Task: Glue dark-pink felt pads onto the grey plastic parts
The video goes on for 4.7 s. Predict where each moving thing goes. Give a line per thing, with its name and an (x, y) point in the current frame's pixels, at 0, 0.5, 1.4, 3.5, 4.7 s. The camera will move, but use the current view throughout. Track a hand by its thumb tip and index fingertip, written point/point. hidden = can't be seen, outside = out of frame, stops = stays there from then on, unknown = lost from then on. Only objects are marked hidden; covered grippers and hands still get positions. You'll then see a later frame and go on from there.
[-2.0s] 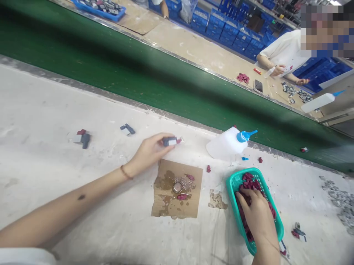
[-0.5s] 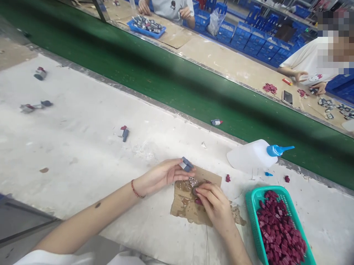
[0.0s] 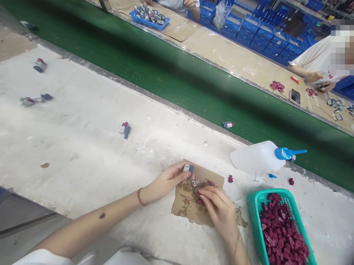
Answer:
grey plastic part: (189, 169) (195, 186) (196, 187) (221, 124) (221, 124)
dark-pink felt pad: (198, 192) (206, 185) (205, 187) (226, 126) (226, 126)
left hand: (194, 172)/(195, 171) (197, 188)/(198, 190) (198, 190)/(199, 192) unknown
right hand: (204, 195)/(197, 193) (211, 188)/(208, 187) (206, 193)/(198, 190) (203, 227)/(194, 229) (202, 241)/(198, 246)

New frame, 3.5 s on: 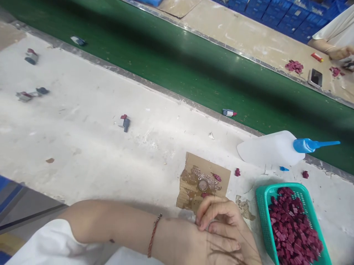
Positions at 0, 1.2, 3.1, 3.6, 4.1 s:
right hand: (209, 227)/(199, 228) (207, 240)/(204, 244) (211, 241)/(210, 239) (212, 239)/(211, 243) (211, 236)/(207, 237)

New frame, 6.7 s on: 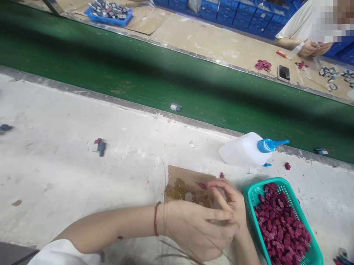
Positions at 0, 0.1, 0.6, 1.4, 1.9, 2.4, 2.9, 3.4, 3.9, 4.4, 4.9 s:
grey plastic part: (176, 107) (176, 107) (190, 113) (170, 166) (161, 183) (157, 184) (156, 185) (160, 201) (170, 203) stops
left hand: (221, 240)/(217, 238) (218, 240)/(220, 233) (188, 115)/(194, 109) (178, 168)/(176, 158) (177, 184)/(182, 174) (177, 186)/(183, 177) (172, 185)/(181, 177) (180, 210)/(189, 197) (186, 209)/(191, 198) (187, 209)/(190, 198) (187, 211)/(189, 201)
right hand: (211, 186)/(208, 188) (215, 182)/(212, 185) (236, 191)/(226, 188) (261, 196)/(256, 193) (190, 191)/(191, 199) (186, 189)/(188, 200) (186, 190)/(189, 204) (199, 187)/(207, 202) (197, 194)/(203, 210) (193, 195)/(197, 210) (194, 195)/(192, 214)

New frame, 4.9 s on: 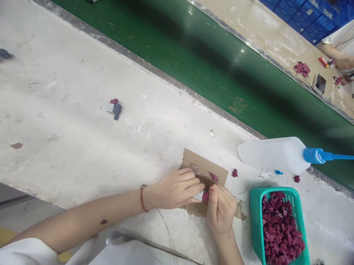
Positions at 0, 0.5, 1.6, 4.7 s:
grey plastic part: (199, 195) (199, 187) (336, 162) (336, 162)
dark-pink felt pad: (206, 197) (207, 188) (339, 157) (339, 157)
left hand: (204, 202)/(201, 191) (205, 194)/(206, 182) outside/(255, 264) outside/(229, 263)
right hand: (212, 188)/(205, 204) (222, 187)/(211, 202) (203, 234)/(208, 253) (219, 239)/(209, 226)

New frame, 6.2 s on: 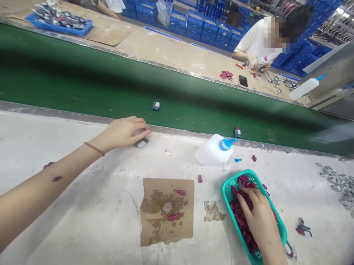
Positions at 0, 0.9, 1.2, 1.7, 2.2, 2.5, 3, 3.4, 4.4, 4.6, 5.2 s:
grey plastic part: (156, 106) (165, 111) (138, 164) (130, 192) (133, 198) (139, 205) (142, 210) (141, 212) (157, 123) (166, 133) (166, 133)
grey plastic part: (142, 142) (147, 150) stops
grey plastic part: outside outside outside outside outside outside outside outside outside outside (76, 110)
dark-pink felt pad: hidden (195, 199) (153, 209) (153, 207) (161, 200) (159, 202) (152, 208) (149, 211) (163, 120) (174, 132) (174, 132)
left hand: (148, 131)/(147, 134) (168, 111)/(171, 109) (158, 163)/(153, 157) (150, 189)/(155, 181) (153, 200)/(159, 185) (155, 202)/(165, 196) (154, 206)/(166, 208) (152, 211)/(161, 218) (155, 124)/(155, 112) (157, 138)/(157, 130) (104, 104)/(104, 109)
right hand: (239, 193)/(237, 189) (198, 200)/(195, 196) (168, 206)/(164, 209) (168, 204)/(166, 209) (173, 198)/(173, 198) (174, 200)/(170, 201) (168, 206)/(161, 211) (166, 211)/(154, 216) (237, 195)/(231, 192) (235, 195)/(231, 190) (235, 192)/(230, 191)

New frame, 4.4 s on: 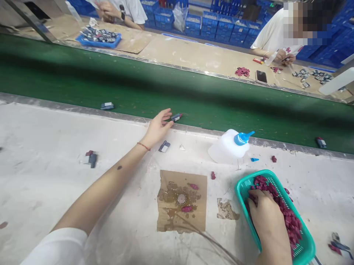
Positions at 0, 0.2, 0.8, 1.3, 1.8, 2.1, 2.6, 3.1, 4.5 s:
grey plastic part: (175, 119) (184, 126) (184, 126) (184, 126) (184, 126) (184, 126) (184, 126) (184, 126) hidden
grey plastic part: (107, 106) (107, 106) (119, 107) (151, 149) (160, 179) (158, 179) (164, 187) (168, 198) (161, 123)
dark-pink felt pad: (180, 116) (191, 126) (191, 126) (191, 126) (191, 126) (191, 126) (191, 126) (191, 126) hidden
dark-pink felt pad: hidden hidden hidden (213, 189) (180, 197) (180, 197) (186, 196) (180, 197) (173, 121)
left hand: (172, 121)/(172, 111) (173, 135)/(173, 127) (131, 103)/(130, 109) (160, 156)/(163, 156) (171, 184)/(175, 176) (169, 182)/(169, 175) (168, 189)/(181, 185) (168, 199)/(179, 206) (168, 126)/(171, 119)
right hand: (253, 198)/(246, 194) (251, 197)/(246, 192) (251, 194)/(246, 193) (215, 190)/(211, 186) (183, 197)/(178, 199) (184, 197)/(180, 201) (187, 196)/(185, 197) (183, 195)/(182, 197) (251, 195)/(246, 193)

